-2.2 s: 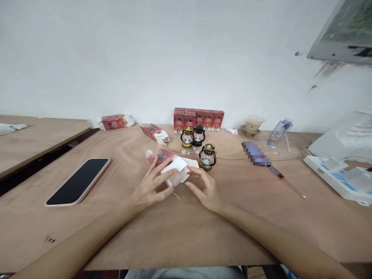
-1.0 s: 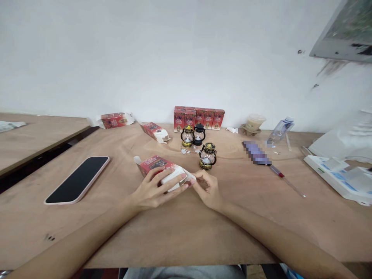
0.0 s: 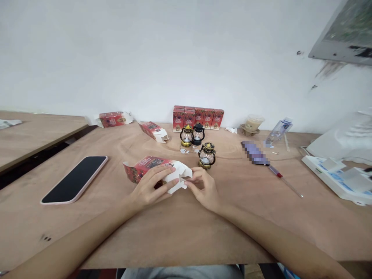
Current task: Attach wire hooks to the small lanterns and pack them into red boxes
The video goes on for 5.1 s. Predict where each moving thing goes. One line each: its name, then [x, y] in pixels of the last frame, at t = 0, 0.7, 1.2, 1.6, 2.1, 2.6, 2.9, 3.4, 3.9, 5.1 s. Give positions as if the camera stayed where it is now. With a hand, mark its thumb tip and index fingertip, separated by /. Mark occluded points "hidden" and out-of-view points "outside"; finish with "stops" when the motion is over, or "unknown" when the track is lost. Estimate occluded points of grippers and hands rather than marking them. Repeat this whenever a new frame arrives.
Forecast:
red cardboard lantern box: [157, 172] [155, 174] [157, 171] [167, 167] [168, 173] [159, 172] [160, 174] [161, 178] [162, 180] [174, 167]
left hand: [171, 188]/[177, 181] [173, 189]/[172, 183] [174, 185]/[179, 178] [170, 186]/[177, 181] [174, 192]/[181, 198] [174, 190]/[175, 189] [177, 195]/[180, 187] [172, 188]/[176, 170] [172, 194]/[177, 174] [170, 182]/[161, 154]
right hand: [186, 182]/[191, 181] [186, 185]/[182, 168] [190, 183]/[186, 169] [191, 188]/[192, 172] [188, 199]/[189, 178] [187, 186]/[179, 176] [183, 189]/[185, 180] [185, 183]/[189, 176] [182, 189]/[186, 171] [201, 166]/[214, 153]

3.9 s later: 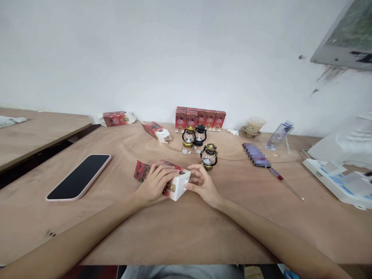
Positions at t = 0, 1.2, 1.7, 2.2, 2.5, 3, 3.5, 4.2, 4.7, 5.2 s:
red cardboard lantern box: [166, 179] [178, 167] [173, 167] [184, 167] [191, 167] [191, 168] [191, 167] [193, 175] [193, 181] [193, 181]
small bronze lantern: [209, 157] [209, 156] [219, 145] [203, 136] [199, 139] [195, 146] [195, 153] [195, 167] hidden hidden
left hand: [175, 193]/[180, 173] [173, 182]/[165, 153] [175, 182]/[160, 154] unknown
right hand: [185, 188]/[189, 171] [204, 167]/[217, 154] [215, 149]/[218, 141] [205, 139]/[199, 125] [195, 141]/[201, 127] [192, 159]/[191, 136] [190, 159]/[194, 154] [212, 150]/[200, 131] [197, 170]/[185, 151] [196, 166]/[181, 155]

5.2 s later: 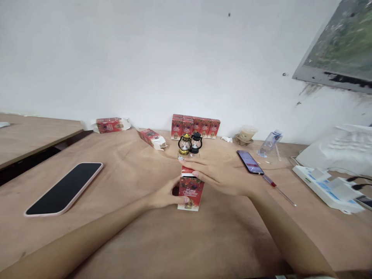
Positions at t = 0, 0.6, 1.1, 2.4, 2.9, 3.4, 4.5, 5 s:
red cardboard lantern box: [190, 191] [197, 189] [216, 124] [198, 130] stops
small black lantern: [196, 143] [196, 143] [196, 143] [196, 143] [213, 146] [221, 163] [209, 170] [209, 170]
left hand: [191, 200]/[194, 182] [192, 206]/[195, 179] [195, 216]/[203, 194] [207, 200]/[213, 183] [201, 170]/[204, 162] [196, 161]/[198, 161] [182, 171]/[183, 174] [186, 175]/[188, 174]
right hand: [194, 175]/[179, 163] [202, 185]/[187, 160] [219, 129]/[216, 116] [194, 148]/[199, 137] [213, 145]/[212, 147] [221, 159]/[218, 158] [213, 164]/[211, 162] [212, 165]/[212, 163]

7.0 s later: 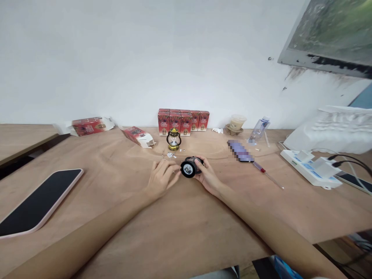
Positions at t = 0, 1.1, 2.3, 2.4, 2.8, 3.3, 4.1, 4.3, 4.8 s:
small black lantern: [190, 167] [193, 164] [191, 166] [191, 166] [191, 165] [192, 165] [190, 167] [190, 168] [188, 177]
left hand: [178, 170]/[179, 168] [172, 170]/[172, 171] [183, 169]/[181, 170] [183, 168]/[181, 169] [184, 169]/[185, 168] [183, 168]/[183, 171] [184, 172]/[185, 172] [184, 171]/[184, 171] [189, 183]/[191, 165]
right hand: [196, 161]/[196, 158] [199, 158]/[199, 157] [195, 162]/[198, 158] [195, 162]/[199, 158] [196, 161]/[198, 157] [198, 160]/[200, 156] [195, 161]/[195, 158] [195, 162]/[195, 158] [192, 166]/[186, 162]

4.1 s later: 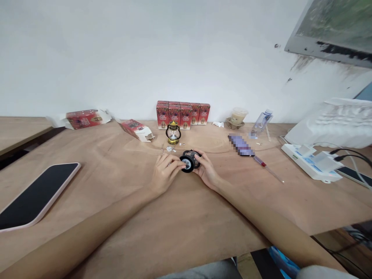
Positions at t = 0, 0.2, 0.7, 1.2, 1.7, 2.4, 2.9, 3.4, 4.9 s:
small black lantern: [189, 161] [189, 162] [187, 171] [165, 157] [168, 156] [171, 159] [164, 153] [157, 149] [171, 158]
left hand: [183, 166]/[184, 166] [183, 165]/[183, 165] [189, 177]/[191, 159] [169, 160]/[166, 148] [168, 160]/[167, 149] [171, 162]/[171, 153] [166, 157]/[162, 148] [160, 153]/[157, 141] [171, 162]/[170, 152]
right hand: [195, 155]/[195, 151] [194, 156]/[194, 152] [191, 160]/[185, 156] [184, 144]/[184, 143] [181, 146]/[182, 146] [177, 160]/[173, 161] [170, 168]/[165, 152] [168, 172]/[165, 166] [180, 160]/[180, 159]

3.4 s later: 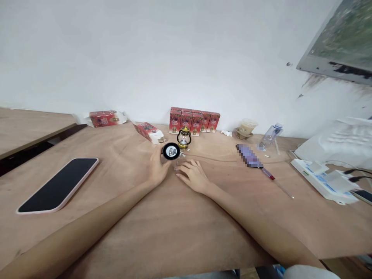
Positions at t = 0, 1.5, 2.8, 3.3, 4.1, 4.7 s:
small black lantern: [170, 152] [182, 161] stops
left hand: [173, 155]/[170, 144] [182, 165]/[182, 156] [182, 165]/[181, 156] [178, 163]/[179, 154] [179, 163]/[179, 156] [179, 164]/[180, 158]
right hand: [177, 175]/[175, 169] [191, 164]/[191, 164] [192, 163]/[190, 162] [192, 163]/[186, 161] stops

